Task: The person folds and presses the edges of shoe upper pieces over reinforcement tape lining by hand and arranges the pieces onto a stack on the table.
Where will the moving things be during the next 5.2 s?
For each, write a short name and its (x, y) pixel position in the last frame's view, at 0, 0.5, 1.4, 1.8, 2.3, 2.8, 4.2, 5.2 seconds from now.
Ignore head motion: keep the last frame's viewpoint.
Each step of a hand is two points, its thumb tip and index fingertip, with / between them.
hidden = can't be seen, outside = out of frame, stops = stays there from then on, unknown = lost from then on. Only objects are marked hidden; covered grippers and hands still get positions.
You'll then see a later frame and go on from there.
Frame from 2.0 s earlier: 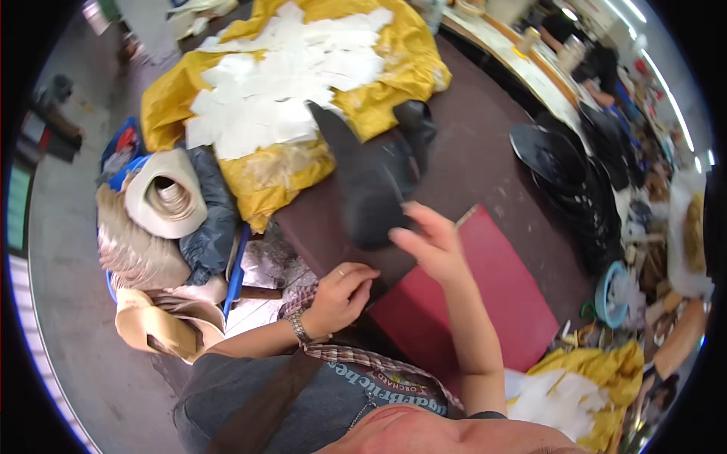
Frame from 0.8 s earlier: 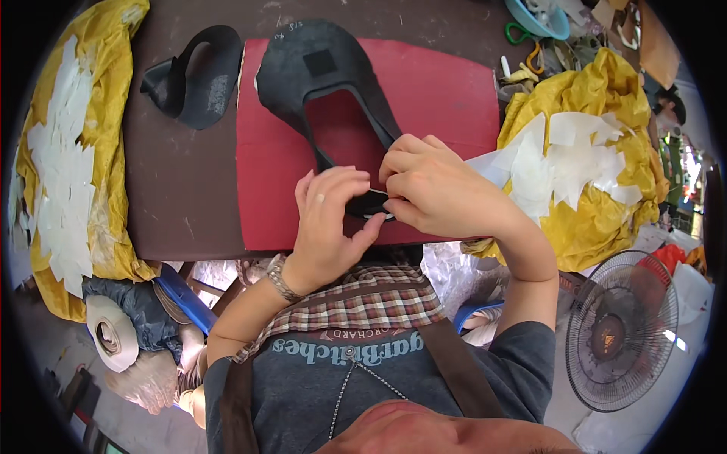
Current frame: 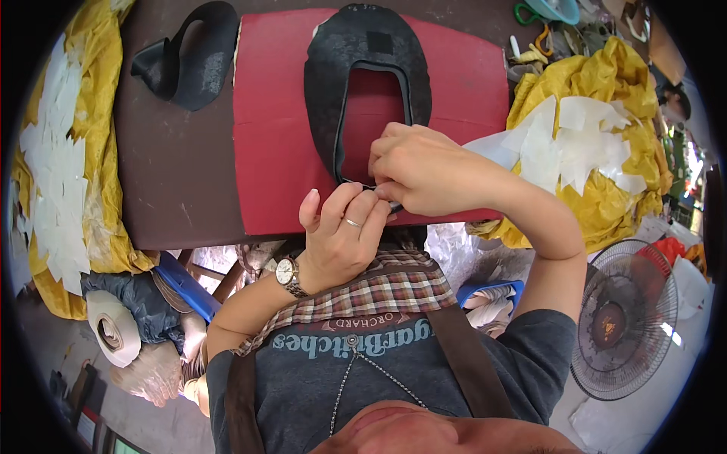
black shoe upper with white reinforcement: (369, 57) (391, 66) (407, 66) (405, 62) (388, 54) (378, 55) (389, 49) (383, 51)
left hand: (382, 211)/(378, 203) (369, 211)/(374, 207) (358, 216)/(366, 205) (355, 209)/(360, 201) (319, 202)/(299, 202) (322, 191)/(305, 204) (349, 205)/(356, 177) (362, 184)/(353, 181)
right hand: (380, 192)/(389, 185) (376, 201)/(391, 199) (371, 198)/(381, 193) (389, 197)/(391, 192) (356, 178)/(357, 163) (336, 177)/(343, 179) (351, 166)/(369, 160) (376, 217)/(380, 199)

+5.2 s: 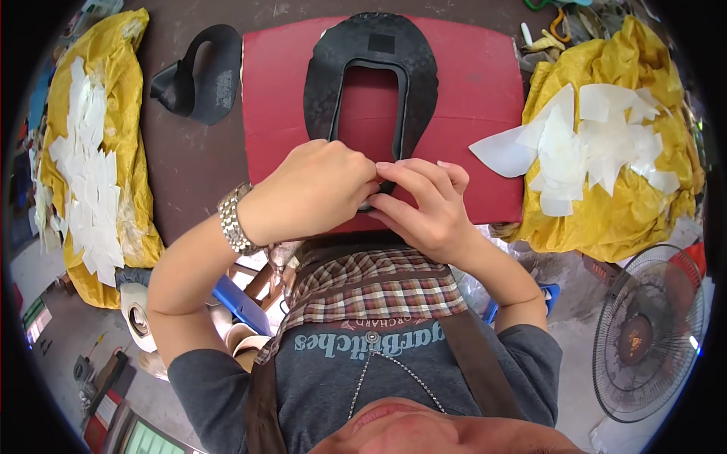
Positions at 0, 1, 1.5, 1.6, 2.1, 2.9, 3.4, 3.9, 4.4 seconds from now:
black shoe upper with white reinforcement: (373, 54) (360, 63) (357, 64) (355, 62) (429, 91) (316, 127) (349, 140) (339, 73) (366, 153)
dark grey shoe lining piece: hidden hidden hidden hidden hidden hidden (383, 46) (430, 100) (418, 155)
left hand: (365, 187)/(358, 185) (357, 188)/(348, 192) (366, 188)/(357, 188) (366, 191)/(364, 183) (379, 211)/(360, 167) (300, 210)/(311, 185) (251, 230)/(269, 228) (270, 153)/(241, 98) (325, 86)/(315, 61)
right hand: (381, 220)/(381, 202) (375, 221)/(368, 206) (378, 220)/(373, 208) (380, 218)/(375, 207) (403, 178)/(390, 156) (330, 182)/(324, 169) (437, 9)/(426, 13) (454, 68)/(427, 78) (333, 95)/(342, 64)

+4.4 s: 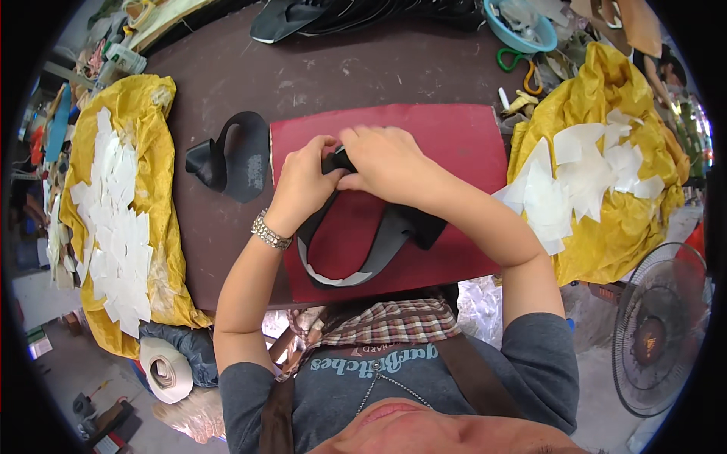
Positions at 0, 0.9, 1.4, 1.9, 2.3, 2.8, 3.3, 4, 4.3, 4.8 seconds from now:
black shoe upper with white reinforcement: (381, 227) (369, 202) (400, 219) (351, 224) stops
dark grey shoe lining piece: (423, 225) (449, 187) (522, 238) (504, 150) (463, 29) (458, 48) stops
dark grey shoe lining piece: (229, 159) (229, 159) (229, 159) (229, 159) (229, 159) (237, 169) (252, 209) (244, 227) (251, 247) (249, 243)
left hand: (342, 171)/(331, 148) (337, 180)/(338, 181) (365, 194)/(391, 177) (436, 212)/(414, 124) (333, 176)/(324, 150) (203, 190)/(207, 165) (223, 281)/(222, 229) (226, 302)/(230, 275) (271, 314)/(245, 294) (277, 322)/(246, 296)
right hand: (350, 179)/(356, 152) (494, 197)/(492, 189) (562, 271)/(580, 256) (501, 104)/(478, 78) outside (230, 138)/(225, 124) (238, 169)/(236, 169) (306, 210)/(295, 189) (289, 221)/(279, 193) (260, 211)/(261, 190)

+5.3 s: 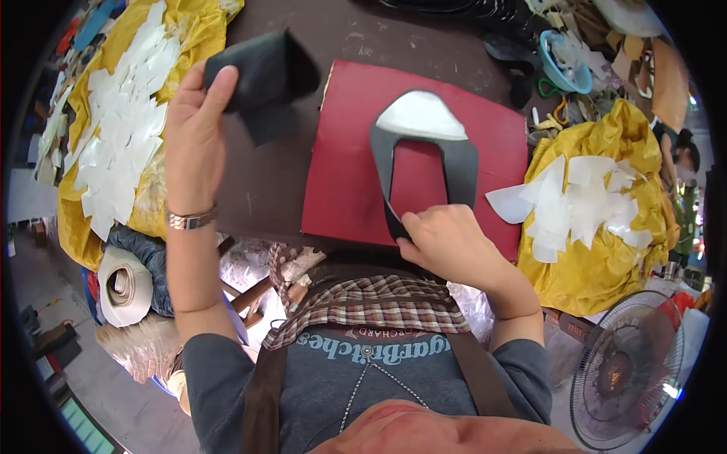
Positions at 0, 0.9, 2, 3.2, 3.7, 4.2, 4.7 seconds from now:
black shoe upper with white reinforcement: (423, 138) (471, 163) (435, 170) (440, 172) (485, 150) (488, 133) (484, 128)
dark grey shoe lining piece: (264, 79) (369, 158) (366, 157) (386, 156) (420, 138) (426, 184) (422, 176)
left hand: (252, 80)/(250, 72) (377, 179)/(390, 171) (394, 172)/(427, 173) (394, 242)/(389, 226) (447, 239)/(443, 215) (451, 274)/(454, 239) (446, 255)/(446, 240)
right hand: (400, 244)/(419, 233) (458, 193)/(454, 167) (433, 190)/(422, 166) (423, 204)/(406, 192) (481, 206)/(470, 180) (498, 231)/(494, 228) (496, 217)/(488, 227)

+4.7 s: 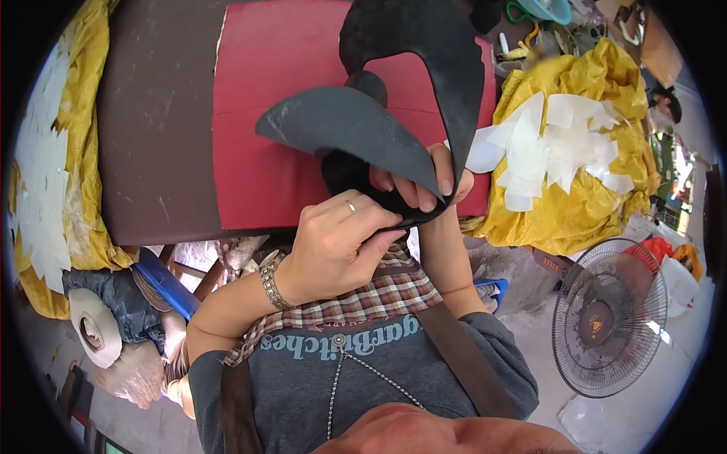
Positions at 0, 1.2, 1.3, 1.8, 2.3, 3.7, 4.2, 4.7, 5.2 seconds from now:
black shoe upper with white reinforcement: (437, 62) (423, 75) (430, 91) (409, 114) (404, 96) (364, 79) (364, 77) (368, 63) (347, 75)
dark grey shoe lining piece: (352, 136) (327, 88) (324, 102) (319, 117) (321, 102) (346, 123) (346, 123) (330, 99) (314, 117)
left hand: (397, 234)/(395, 218) (340, 208)/(347, 193) (339, 211)/(342, 200) (341, 222)/(347, 211) (345, 211)/(348, 200) (358, 188)/(353, 184) (367, 182)/(363, 179) (348, 157)/(351, 152) (294, 196)/(311, 184)
right hand: (460, 183)/(450, 196) (395, 197)/(387, 187) (400, 205)/(393, 195) (393, 218)/(385, 207) (388, 198)/(388, 194) (384, 210)/(371, 201) (390, 208)/(385, 202) (364, 216)/(366, 208) (351, 209)/(350, 201)

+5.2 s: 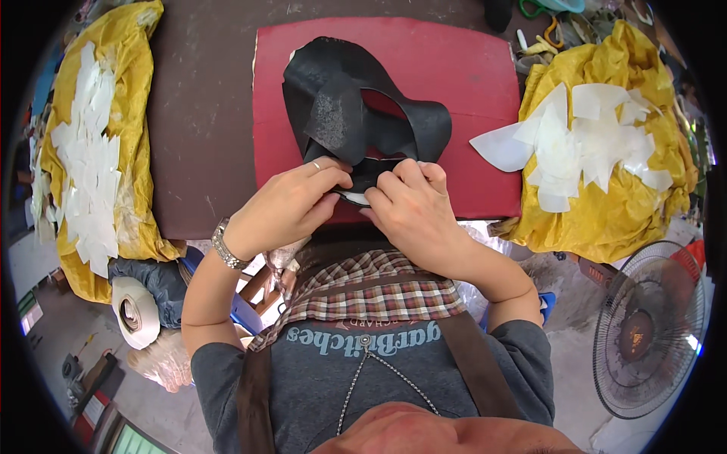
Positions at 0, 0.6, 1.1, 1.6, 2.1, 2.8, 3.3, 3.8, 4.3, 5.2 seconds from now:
black shoe upper with white reinforcement: (369, 85) (361, 93) (351, 105) (384, 101) (375, 88) (393, 83) (375, 86) (359, 201) (358, 197) (355, 218)
dark grey shoe lining piece: (343, 125) (353, 134) (343, 140) (368, 125) (368, 116) (377, 110) (359, 111) (354, 148) (349, 184) (339, 184)
small white stick: (521, 40) (521, 40) (521, 40) (521, 40) (521, 40) (521, 40) (521, 40) (521, 40) (521, 40) (330, 104)
left hand: (327, 196)/(343, 185) (333, 194)/(349, 181) (332, 197)/(351, 187) (400, 185)/(397, 163) (421, 167)/(413, 171) (421, 163)/(419, 158) (412, 149)/(401, 147) (392, 114)/(408, 88) (362, 113)/(363, 106) (336, 109)/(336, 89)
right hand: (381, 209)/(380, 202) (362, 205)/(363, 193) (415, 273)/(416, 264) (429, 180)/(449, 173) (432, 179)/(449, 179) (434, 172)/(442, 174) (403, 253)/(413, 240) (393, 126)/(386, 105) (419, 102)/(421, 83) (356, 113)/(348, 102)

